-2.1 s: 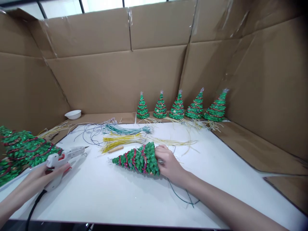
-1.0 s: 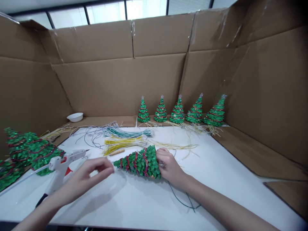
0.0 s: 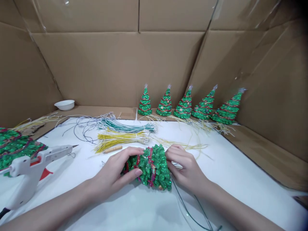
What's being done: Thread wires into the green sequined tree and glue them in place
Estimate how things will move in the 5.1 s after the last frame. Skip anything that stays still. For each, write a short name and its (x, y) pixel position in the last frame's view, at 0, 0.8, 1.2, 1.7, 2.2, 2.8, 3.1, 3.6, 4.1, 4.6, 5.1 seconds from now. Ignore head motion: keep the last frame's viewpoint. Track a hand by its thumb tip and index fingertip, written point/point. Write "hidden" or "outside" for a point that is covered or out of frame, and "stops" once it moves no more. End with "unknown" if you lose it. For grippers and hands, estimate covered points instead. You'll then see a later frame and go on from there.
left hand: (138, 170)/(144, 155) (140, 171)/(146, 165) stops
right hand: (166, 157)/(167, 168) (168, 155)/(162, 164) (167, 155)/(159, 161) (166, 155)/(161, 163) (166, 155)/(163, 164) (166, 155)/(161, 163) (167, 156)/(163, 164) (167, 156)/(161, 162) (167, 156)/(159, 162) stops

